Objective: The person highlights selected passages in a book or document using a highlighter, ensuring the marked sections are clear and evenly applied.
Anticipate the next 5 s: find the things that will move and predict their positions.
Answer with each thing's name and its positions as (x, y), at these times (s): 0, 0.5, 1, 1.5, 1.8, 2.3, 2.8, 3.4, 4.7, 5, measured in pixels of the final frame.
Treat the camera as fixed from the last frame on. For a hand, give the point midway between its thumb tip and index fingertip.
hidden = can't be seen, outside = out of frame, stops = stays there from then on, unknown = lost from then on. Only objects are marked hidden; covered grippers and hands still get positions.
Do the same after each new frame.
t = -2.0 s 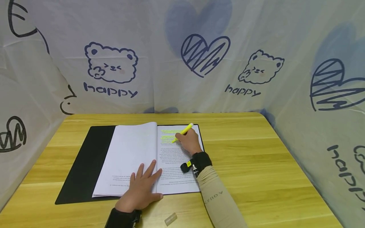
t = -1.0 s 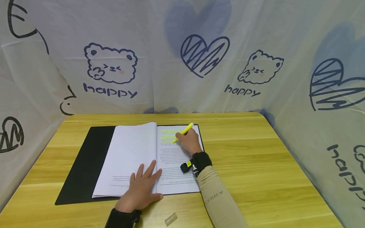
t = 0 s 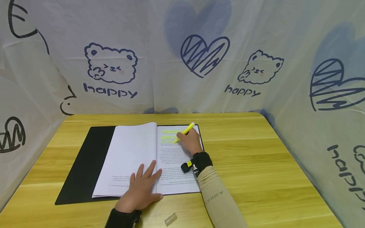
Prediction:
yellow highlighter: (185, 132) (186, 132) (186, 132) (187, 132) (188, 132) (189, 131) (190, 131) (191, 131) stops
right hand: (179, 134) (180, 134) (181, 134) (182, 134) (182, 133) (183, 133) (184, 133) stops

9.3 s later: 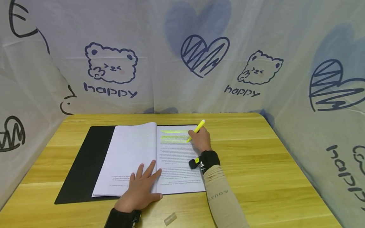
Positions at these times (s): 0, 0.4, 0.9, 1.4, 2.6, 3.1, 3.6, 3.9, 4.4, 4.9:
yellow highlighter: (197, 130) (197, 130) (198, 130) (198, 130) (199, 130) (199, 130) (200, 130) (201, 130) (201, 130) (207, 127)
right hand: (190, 132) (191, 132) (191, 131) (192, 131) (193, 132) (194, 131) (194, 132) (195, 132) (196, 131) (199, 127)

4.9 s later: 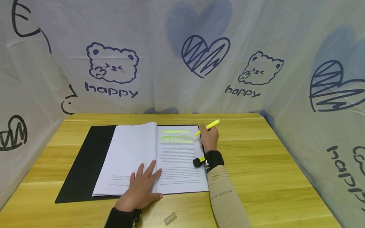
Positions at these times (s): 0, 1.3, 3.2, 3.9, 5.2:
yellow highlighter: (208, 127) (176, 134) (174, 136) (175, 136) (177, 136)
right hand: (200, 127) (169, 135) (169, 138) (170, 138) (172, 137)

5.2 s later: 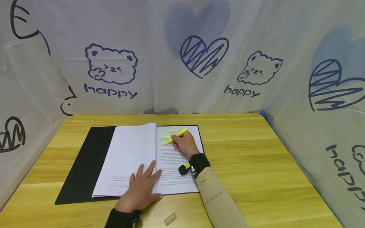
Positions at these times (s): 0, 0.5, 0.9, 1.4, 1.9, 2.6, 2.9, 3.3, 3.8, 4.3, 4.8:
yellow highlighter: (177, 136) (178, 136) (178, 135) (179, 135) (181, 134) (182, 134) (182, 134) (183, 134) stops
right hand: (172, 137) (173, 138) (173, 137) (175, 137) (177, 136) (177, 136) (177, 136) (178, 136) stops

